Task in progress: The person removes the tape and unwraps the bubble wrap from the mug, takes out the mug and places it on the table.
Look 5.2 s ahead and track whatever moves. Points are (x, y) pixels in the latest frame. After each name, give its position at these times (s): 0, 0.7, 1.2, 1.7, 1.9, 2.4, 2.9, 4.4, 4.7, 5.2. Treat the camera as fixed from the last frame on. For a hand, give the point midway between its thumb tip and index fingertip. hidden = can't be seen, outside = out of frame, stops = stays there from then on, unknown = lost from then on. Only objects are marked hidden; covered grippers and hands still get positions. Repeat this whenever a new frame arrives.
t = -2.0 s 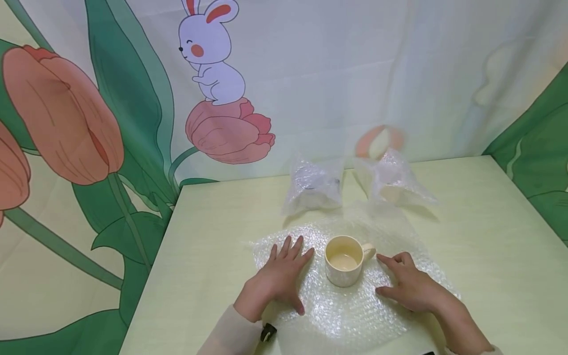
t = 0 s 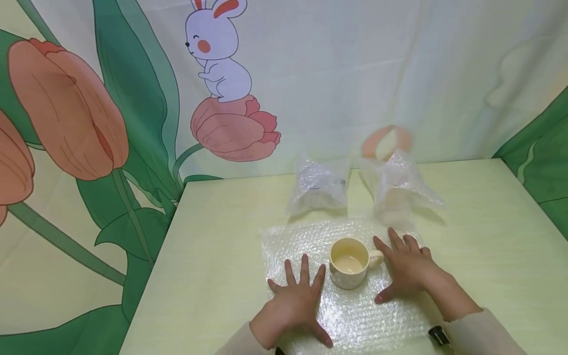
left hand: (317, 288) (314, 285) (314, 283) (313, 282) (311, 281) (294, 261) (291, 260) (325, 244) (332, 248) (337, 255)
right hand: (358, 258) (360, 262) (361, 264) (363, 265) (368, 263) (378, 250) (377, 246) (365, 234) (360, 240) (355, 247)

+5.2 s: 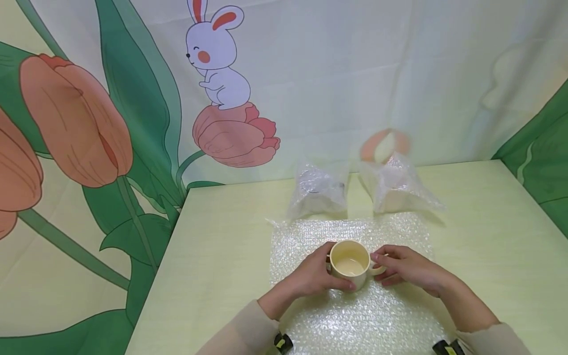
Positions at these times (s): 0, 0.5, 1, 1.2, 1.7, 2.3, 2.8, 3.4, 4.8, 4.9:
cream mug: (350, 264) (350, 265) (348, 264) (347, 262) (335, 249) (310, 232) (285, 209) (264, 195) (241, 193) (240, 194)
left hand: (337, 258) (337, 258) (337, 256) (336, 254) (325, 243) (303, 225) (279, 206) (262, 191) (240, 187) (240, 188)
right hand: (355, 250) (355, 250) (353, 248) (353, 246) (343, 236) (320, 223) (294, 204) (277, 194) (256, 189) (255, 190)

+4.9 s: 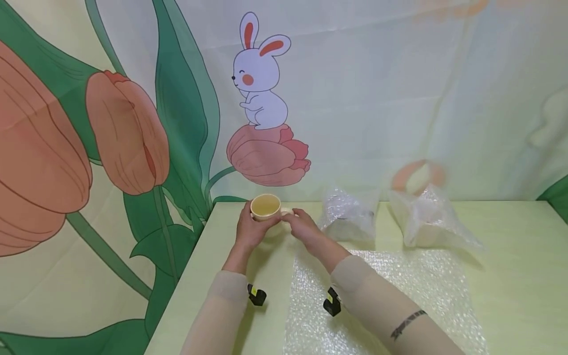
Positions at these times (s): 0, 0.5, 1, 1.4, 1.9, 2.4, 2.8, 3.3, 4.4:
left hand: (265, 204) (262, 207) (262, 209) (259, 209) (258, 204) (260, 200) (266, 197) (276, 194) (305, 194)
right hand: (281, 209) (279, 215) (278, 218) (278, 217) (277, 214) (276, 211) (278, 210) (282, 211) (326, 199)

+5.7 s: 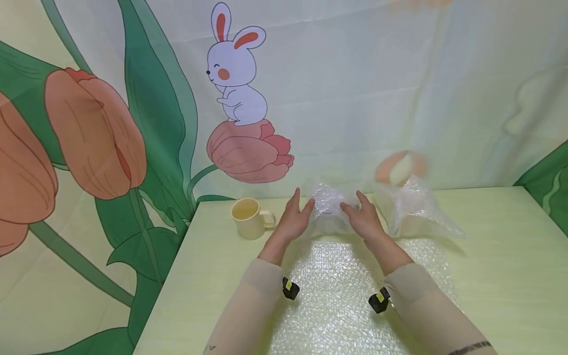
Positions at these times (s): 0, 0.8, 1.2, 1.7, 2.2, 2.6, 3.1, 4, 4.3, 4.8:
bubble-wrapped whitish mug with dark markings: (328, 209) (331, 209) (332, 207) (333, 203) (333, 209) (338, 214) (346, 222) (356, 252) (358, 265) (361, 280)
left hand: (296, 191) (303, 195) (304, 194) (303, 190) (302, 194) (305, 199) (311, 205) (323, 230) (325, 241) (329, 257)

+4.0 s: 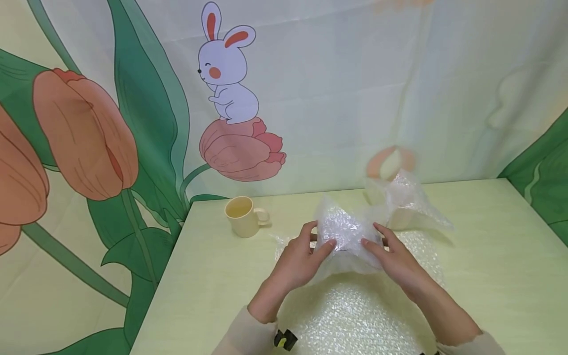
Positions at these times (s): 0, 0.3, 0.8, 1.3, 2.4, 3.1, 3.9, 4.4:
bubble-wrapped whitish mug with dark markings: (347, 242) (349, 253) (353, 268) (358, 277) (363, 279) (365, 282) (371, 285) (371, 285)
left hand: (316, 225) (318, 235) (323, 251) (326, 257) (347, 262) (345, 258) (351, 258) (353, 261)
right hand: (352, 225) (354, 234) (356, 249) (359, 256) (356, 255) (350, 259) stops

